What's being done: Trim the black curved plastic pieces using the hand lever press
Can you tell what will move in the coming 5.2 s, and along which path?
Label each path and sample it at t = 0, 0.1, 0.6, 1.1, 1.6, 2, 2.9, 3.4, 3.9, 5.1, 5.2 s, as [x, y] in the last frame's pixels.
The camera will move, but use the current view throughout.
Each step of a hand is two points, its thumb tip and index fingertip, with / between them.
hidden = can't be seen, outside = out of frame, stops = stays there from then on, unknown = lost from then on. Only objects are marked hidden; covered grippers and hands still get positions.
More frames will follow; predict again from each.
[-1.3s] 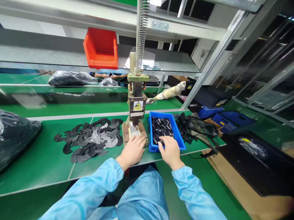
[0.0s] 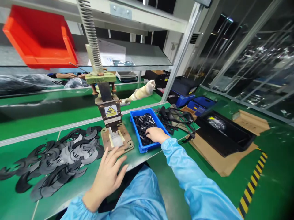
tape-wrapped press lever: [139, 94] [139, 94] [139, 94] [139, 94] [139, 94] [139, 94] [139, 94] [136, 95] [127, 103] [137, 123] [136, 122]
small black strip: hidden [147, 130] [148, 128] [119, 159] [119, 162] [118, 163] [113, 133] stops
left hand: [124, 165]/[127, 158] [122, 167]/[125, 160] [125, 159]/[127, 151] [118, 163]/[119, 158] [118, 166]/[119, 161] [116, 167]/[117, 162] [108, 137]/[111, 136] [109, 138]/[114, 136] [106, 140]/[112, 137] [96, 139]/[102, 133] [81, 142]/[85, 138]
right hand: [145, 135]/[147, 133] [146, 132]/[148, 132] [144, 130]/[144, 128] [124, 158]/[123, 154] [124, 160]/[123, 157] [124, 159]/[122, 158] [144, 122]/[148, 98] [137, 81]/[141, 95] [123, 86]/[132, 108] [139, 149]/[142, 151] [141, 149]/[142, 151]

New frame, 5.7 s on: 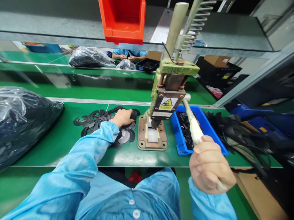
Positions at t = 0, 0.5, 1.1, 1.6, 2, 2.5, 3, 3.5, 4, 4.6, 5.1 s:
black curved plastic piece: [134, 114] [135, 123] [147, 124] [149, 128] [152, 129] stops
black curved plastic piece: hidden hidden hidden hidden hidden [132, 134] [131, 134] [140, 131] [142, 124] [146, 124] [146, 125]
left hand: [133, 120]/[132, 115] [135, 126]/[138, 122] [151, 129]/[146, 127] [153, 130]/[148, 127] [147, 125]/[146, 124] [128, 142]/[126, 135] [131, 133]/[126, 132] [140, 133]/[139, 133] [147, 126]/[143, 127] [151, 128]/[144, 127] [150, 128]/[143, 126]

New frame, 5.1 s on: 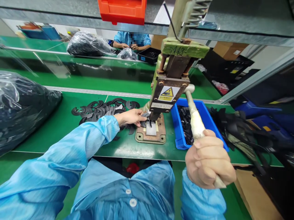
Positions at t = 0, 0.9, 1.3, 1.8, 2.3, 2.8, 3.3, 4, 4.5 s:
tape-wrapped press lever: [197, 124] [265, 80] stops
small black strip: hidden [139, 133] [139, 145] [141, 147] hidden hidden hidden hidden hidden
black curved plastic piece: [151, 122] [135, 132] [131, 149] [126, 150] [124, 153] [107, 91] [104, 85] stops
black curved plastic piece: [145, 117] [132, 135] [132, 145] [130, 147] [134, 149] hidden hidden hidden hidden
small black strip: hidden hidden hidden hidden hidden hidden hidden [201, 125] [153, 152]
left hand: [150, 121]/[142, 118] [137, 128]/[132, 131] [136, 140]/[130, 142] [135, 137]/[134, 137] [137, 144]/[130, 145] [119, 94]/[117, 97] [105, 89]/[104, 88] [125, 124]/[126, 120] [151, 155]/[156, 150]
right hand: [213, 168]/[198, 166] [169, 128]/[178, 118] [136, 144]/[139, 143] [141, 148]/[140, 145] [142, 151]/[139, 149] [170, 152]/[168, 145] [194, 137]/[194, 129] [195, 131]/[197, 131] [160, 158]/[156, 151]

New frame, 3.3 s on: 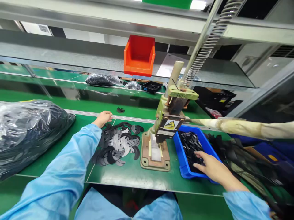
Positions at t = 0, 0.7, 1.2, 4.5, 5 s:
tape-wrapped press lever: [232, 126] [232, 126] [232, 126] [196, 153] [197, 154]
small black strip: hidden [200, 151] [160, 179] [155, 146] [155, 146]
left hand: [113, 115]/[112, 113] [134, 148]/[133, 144] [157, 181]/[162, 175] [132, 157]/[139, 148] [137, 146]/[135, 144]
right hand: [195, 163]/[194, 155] [194, 156]/[197, 157] [166, 185]/[162, 177] [199, 191]/[200, 195] [200, 191]/[200, 196]

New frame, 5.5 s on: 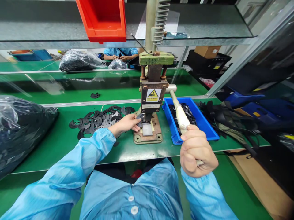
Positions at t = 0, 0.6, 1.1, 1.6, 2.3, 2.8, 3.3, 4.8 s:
black curved plastic piece: [140, 118] [143, 121] [146, 123] stops
black curved plastic piece: hidden hidden hidden [126, 122] [140, 120] [137, 115] [138, 119] [140, 120]
left hand: [143, 120]/[138, 121] [151, 123]/[146, 121] [130, 117]/[129, 118] [123, 128]/[125, 126] [144, 121]/[140, 123] [140, 116]/[135, 119] [140, 120]/[136, 116] [145, 122]/[138, 122]

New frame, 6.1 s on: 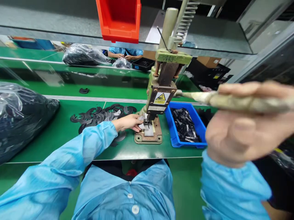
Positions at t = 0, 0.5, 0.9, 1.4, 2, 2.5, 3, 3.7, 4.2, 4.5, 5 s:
tape-wrapped press lever: [218, 101] [223, 88] stops
small black strip: [147, 124] [137, 143] [139, 147] [142, 148] hidden hidden hidden hidden hidden hidden hidden
black curved plastic piece: [148, 123] [136, 143] [138, 148] [137, 147] [137, 144] [128, 122] [125, 95] [122, 98] stops
black curved plastic piece: [142, 122] [129, 141] [130, 145] [131, 146] [134, 147] [126, 124] hidden hidden hidden hidden hidden
small black strip: hidden hidden hidden hidden hidden hidden hidden [183, 126] [186, 128] [144, 153] [143, 155]
left hand: [148, 123]/[142, 123] [133, 139]/[126, 142] [136, 144]/[128, 146] [140, 141]/[132, 144] [138, 142]/[132, 140] [131, 118]/[126, 124] [123, 93]/[121, 96] [125, 153]/[130, 148] [135, 152]/[137, 148] [142, 157]/[144, 149] [139, 158]/[142, 154]
right hand: [245, 114]/[259, 93] [132, 147]/[134, 141] [134, 147]/[137, 145] [137, 146]/[136, 145] [141, 151]/[139, 148] [149, 149]/[149, 139] [186, 146]/[181, 142] [181, 129]/[184, 128] [185, 128]/[182, 126] [149, 156]/[144, 149] [146, 157]/[146, 144]

